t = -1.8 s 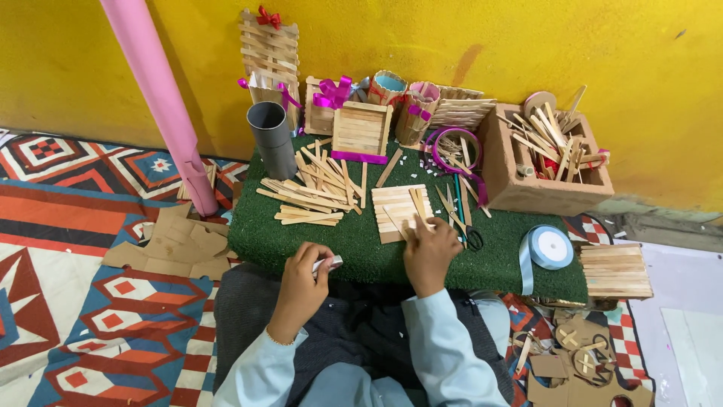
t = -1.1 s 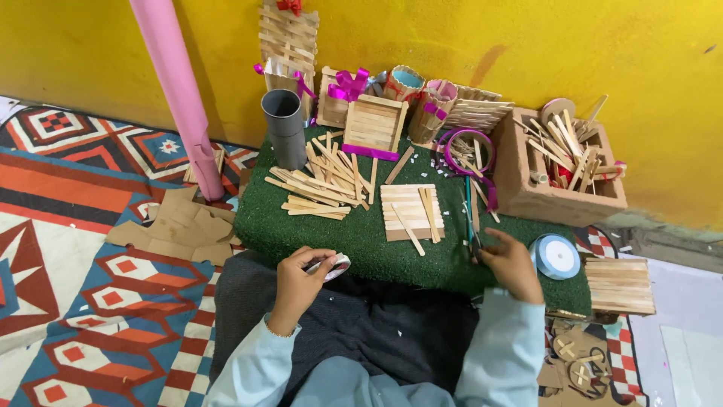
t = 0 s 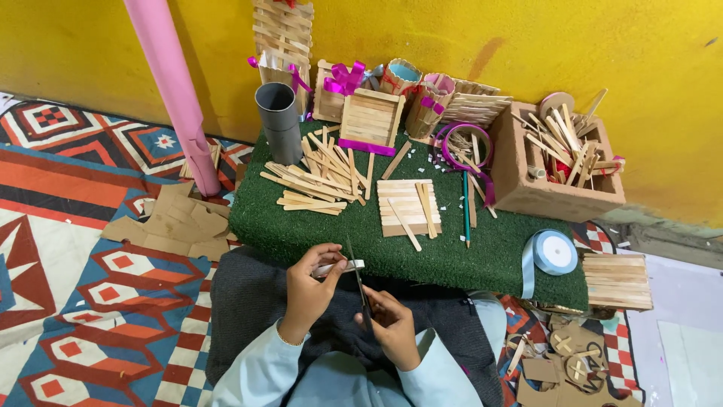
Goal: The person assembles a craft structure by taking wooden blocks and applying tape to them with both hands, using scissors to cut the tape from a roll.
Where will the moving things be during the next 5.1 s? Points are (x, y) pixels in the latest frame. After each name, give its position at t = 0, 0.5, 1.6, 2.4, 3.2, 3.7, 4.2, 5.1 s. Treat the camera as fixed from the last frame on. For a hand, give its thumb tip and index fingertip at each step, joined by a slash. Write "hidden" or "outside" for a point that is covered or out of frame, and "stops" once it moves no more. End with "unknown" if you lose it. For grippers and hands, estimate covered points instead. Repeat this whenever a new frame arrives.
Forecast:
black-handled scissors: (360, 288) (361, 288) (363, 291) (361, 289) (399, 287) (395, 268) (383, 272) (462, 237)
white tape roll: (330, 269) (331, 271) (333, 274) (334, 273) (305, 249) (319, 202) stops
left hand: (344, 262)/(340, 249) (346, 262)/(341, 250) (348, 265)/(345, 253) (347, 265)/(343, 252) (316, 247)/(312, 238) (347, 226)/(342, 197) (357, 244)/(367, 253) (336, 268)/(338, 268)
right hand: (356, 317)/(362, 287) (357, 316)/(360, 289) (360, 317)/(360, 292) (358, 319)/(360, 293) (392, 300)/(402, 275) (395, 294)/(408, 271) (386, 297)/(395, 270) (448, 256)/(478, 260)

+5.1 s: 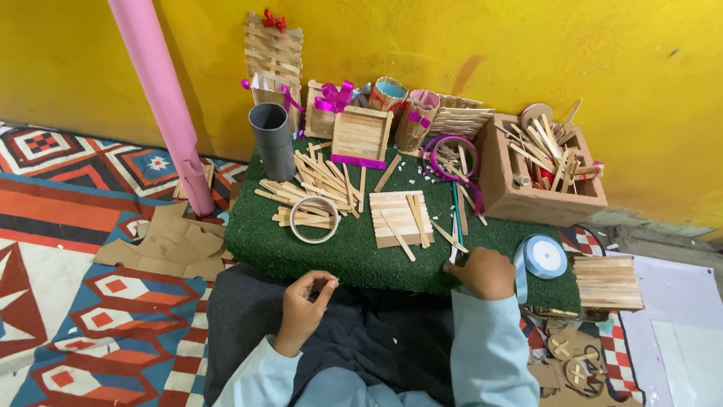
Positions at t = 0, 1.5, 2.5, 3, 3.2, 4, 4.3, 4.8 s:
white tape roll: (314, 219) (314, 219) (314, 219) (314, 219) (314, 219) (314, 219) (314, 219) (325, 256)
pale wooden craft stick: (398, 235) (389, 276) (385, 282) (385, 286) (385, 286) (381, 227) stops
left hand: (334, 282)/(336, 282) (352, 289)/(337, 259) (350, 289)/(336, 258) (352, 290)/(342, 265) (352, 290)/(343, 269) (372, 248)/(368, 259) (338, 242)/(328, 236) (334, 274)/(330, 277)
right hand: (443, 266)/(472, 269) (371, 285)/(371, 278) (367, 289)/(369, 282) (367, 292)/(370, 285) (368, 292)/(369, 286) (388, 279)/(396, 262) (396, 277)/(403, 262) (370, 280)/(370, 267)

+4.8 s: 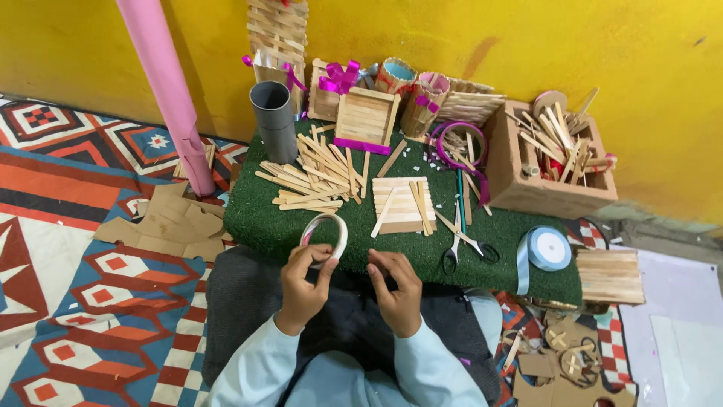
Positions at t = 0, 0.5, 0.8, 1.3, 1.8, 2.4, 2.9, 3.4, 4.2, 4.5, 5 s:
black-handled scissors: (461, 236) (461, 236) (461, 236) (457, 238) (459, 244) (470, 251) (368, 291) (361, 289) stops
white tape roll: (324, 240) (334, 249) (329, 250) (322, 248) (321, 247) (320, 246) (325, 260) (329, 267) stops
left hand: (333, 258)/(330, 262) (347, 269)/(341, 276) (343, 268)/(336, 276) (328, 254)/(326, 241) (329, 253)/(334, 245) (329, 252)/(331, 247) (334, 254)/(338, 257) (342, 260)/(344, 261) stops
right hand: (370, 265)/(370, 253) (357, 267)/(358, 253) (356, 270)/(358, 267) (444, 257)/(470, 241) (453, 266)/(471, 247) (459, 272)/(470, 253) (361, 315)/(367, 284) (354, 319)/(361, 289) (356, 319)/(360, 292) stops

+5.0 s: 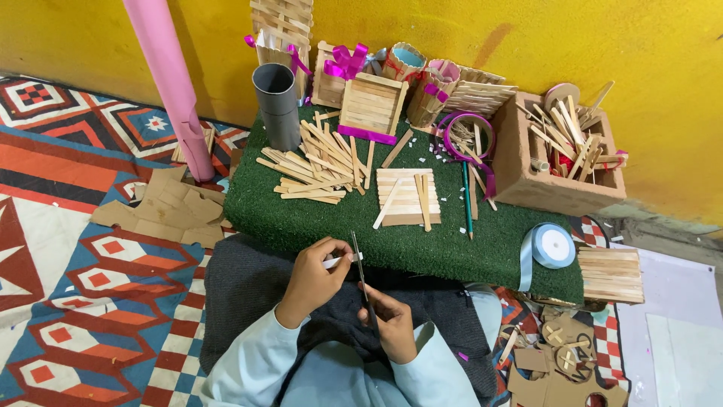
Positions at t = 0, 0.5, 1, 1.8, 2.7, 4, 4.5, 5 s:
black-handled scissors: (363, 283) (363, 283) (363, 284) (364, 281) (448, 271) (443, 206) (445, 204) (454, 210)
white tape roll: (334, 261) (335, 262) (335, 262) (333, 263) (327, 198) (333, 199) stops
tan wooden craft stick: (421, 201) (421, 201) (421, 201) (421, 201) (421, 201) (421, 201) (421, 201) (436, 204)
left hand: (349, 255)/(351, 257) (349, 256)/(351, 258) (349, 257)/(351, 259) (348, 256)/(351, 256) (345, 214)/(354, 198) unknown
right hand: (359, 311)/(362, 286) (359, 312)/(362, 286) (360, 312)/(362, 286) (361, 312)/(366, 283) (434, 286)/(447, 268) (424, 221)/(447, 210) (434, 227)/(449, 210) (442, 223)/(459, 210)

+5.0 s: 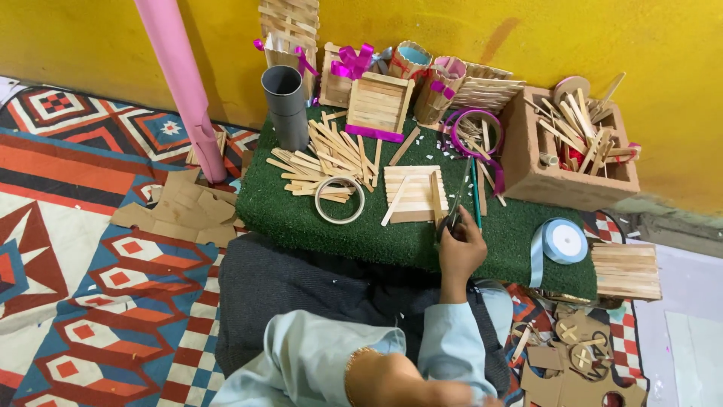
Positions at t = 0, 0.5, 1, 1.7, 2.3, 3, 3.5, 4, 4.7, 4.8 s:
black-handled scissors: (456, 207) (442, 224) (387, 260) (411, 244) (426, 268) (393, 271) (389, 272) (388, 272) (385, 282) (385, 281)
tan wooden craft stick: (436, 201) (409, 225) (408, 224) (408, 224) (387, 247) (356, 275) stops
right hand: (445, 221)/(461, 207) (431, 247)/(446, 229) (403, 274)/(396, 255) (413, 265)/(419, 244) (407, 268)/(427, 245) (385, 289)/(391, 266) (384, 291)/(389, 268) (383, 292)/(388, 270) (386, 297)/(385, 278) (385, 297)/(385, 277)

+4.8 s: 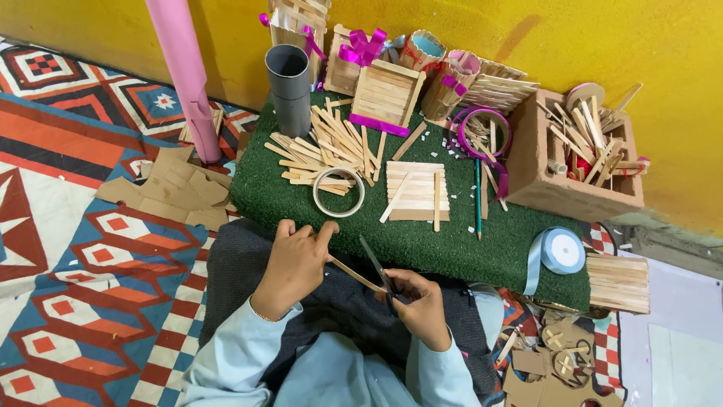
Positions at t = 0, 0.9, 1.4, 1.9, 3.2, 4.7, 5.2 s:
black-handled scissors: (384, 278) (393, 273) (437, 238) (463, 181) (396, 269) (374, 282) (374, 283)
white tape roll: (338, 192) (338, 192) (338, 192) (337, 194) (334, 239) (344, 259) (343, 259)
tan wooden craft stick: (355, 274) (358, 274) (393, 248) (407, 220) stops
left hand: (325, 251)/(335, 232) (329, 257)/(328, 260) (365, 263)/(363, 261) (346, 216)/(345, 213) (339, 243)/(342, 238) (360, 252)/(359, 255) (360, 252)/(358, 255)
right hand: (383, 293)/(384, 274) (386, 291)/(393, 270) (416, 234)/(441, 217) (442, 200)/(459, 184) (382, 278)/(396, 251) (362, 307)/(368, 284) (362, 307)/(368, 285)

